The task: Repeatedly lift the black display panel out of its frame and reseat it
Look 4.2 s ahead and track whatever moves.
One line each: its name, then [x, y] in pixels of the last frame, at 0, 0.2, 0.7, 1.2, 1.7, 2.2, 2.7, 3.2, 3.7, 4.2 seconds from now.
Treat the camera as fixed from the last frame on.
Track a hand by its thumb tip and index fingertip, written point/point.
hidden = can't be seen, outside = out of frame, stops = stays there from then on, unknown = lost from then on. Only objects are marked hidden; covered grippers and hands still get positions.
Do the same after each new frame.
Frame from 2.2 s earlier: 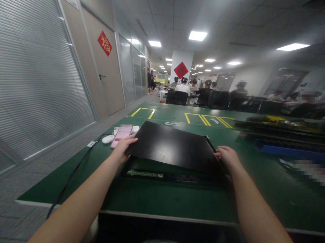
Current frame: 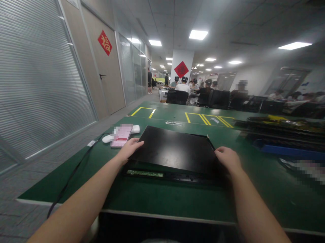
left hand: [146, 142]/[143, 141] [145, 143]/[143, 141] [144, 144]/[145, 139] [143, 144]/[145, 139] [144, 145]/[145, 139] [144, 145]/[144, 139] [143, 144]/[144, 136] [144, 145]/[144, 140] [144, 148]/[143, 147] [143, 149]/[141, 146]

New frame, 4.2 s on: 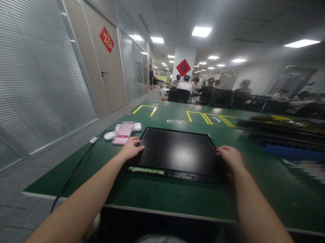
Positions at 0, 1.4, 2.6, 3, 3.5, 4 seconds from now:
left hand: [144, 146]/[142, 144] [145, 165]/[153, 150] [141, 165]/[153, 149] [142, 165]/[152, 150] [143, 149]/[144, 142] [138, 146]/[144, 145]
right hand: [219, 150]/[217, 151] [208, 154]/[204, 147] [208, 155]/[203, 151] [208, 155]/[203, 151] [221, 154]/[216, 151] [220, 159]/[214, 153]

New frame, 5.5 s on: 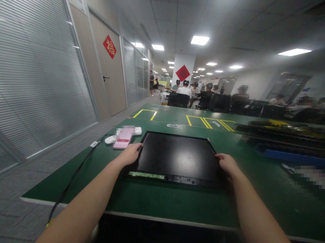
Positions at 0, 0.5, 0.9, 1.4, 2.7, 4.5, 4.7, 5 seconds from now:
black display panel: [177, 155] [176, 154] [175, 152] [174, 153] [174, 149] [236, 142] [242, 147] [235, 149]
left hand: [137, 151]/[145, 146] [136, 151]/[144, 145] [140, 149]/[144, 140] [144, 146]/[142, 138] [145, 144]/[147, 135] [144, 152]/[146, 147] stops
right hand: [220, 162]/[213, 156] [220, 162]/[212, 156] [218, 162]/[212, 156] [218, 161]/[212, 155] [217, 160]/[212, 155] [251, 152]/[257, 153] [253, 153]/[260, 153] [250, 153]/[260, 155]

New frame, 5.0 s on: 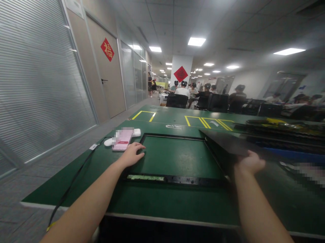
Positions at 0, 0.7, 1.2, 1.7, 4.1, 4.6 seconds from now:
black display panel: [233, 148] [228, 147] [226, 146] [226, 145] [186, 144] [169, 147]
left hand: [144, 153]/[145, 149] [144, 154]/[146, 150] [144, 154]/[146, 150] [145, 155]/[146, 151] [141, 143]/[143, 137] [130, 137]/[132, 134]
right hand: [247, 152]/[257, 153] [239, 155]/[245, 154] [235, 156]/[240, 155] [235, 155]/[239, 154] [231, 149]/[229, 146] [211, 154]/[206, 152]

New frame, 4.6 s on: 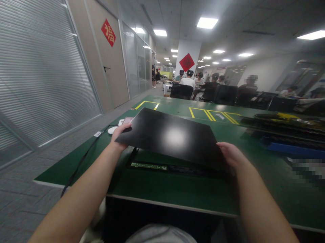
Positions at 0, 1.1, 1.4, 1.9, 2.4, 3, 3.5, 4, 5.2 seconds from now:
black display panel: [172, 137] [173, 138] [174, 138] [176, 140] [177, 140] [178, 142] [178, 143] stops
left hand: [132, 125]/[135, 122] [140, 129]/[142, 123] [141, 130]/[142, 125] [144, 133]/[146, 127] [147, 134]/[148, 129] [147, 135]/[149, 130] [148, 136]/[149, 132] [148, 139]/[150, 136] [148, 136]/[149, 132]
right hand: [215, 146]/[210, 144] [222, 143]/[220, 142] [222, 144]/[219, 142] [225, 145]/[221, 144] [225, 145]/[221, 145] [223, 146]/[220, 147] [222, 147]/[219, 148] unknown

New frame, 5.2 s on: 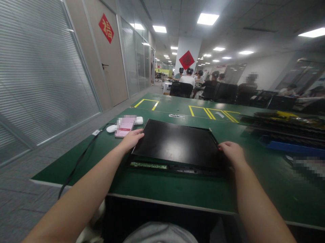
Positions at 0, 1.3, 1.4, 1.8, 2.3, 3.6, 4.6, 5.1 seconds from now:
left hand: [148, 135]/[149, 130] [147, 139]/[146, 138] [147, 140]/[146, 138] [146, 140]/[144, 136] [146, 140]/[144, 137] [144, 161]/[155, 146] [142, 160]/[154, 152] [146, 152]/[152, 142]
right hand: [221, 146]/[219, 147] [222, 145]/[219, 146] [222, 145]/[219, 146] [222, 145]/[219, 146] [221, 145]/[219, 145] [220, 145]/[217, 146] [214, 148]/[209, 146] [215, 146]/[211, 145]

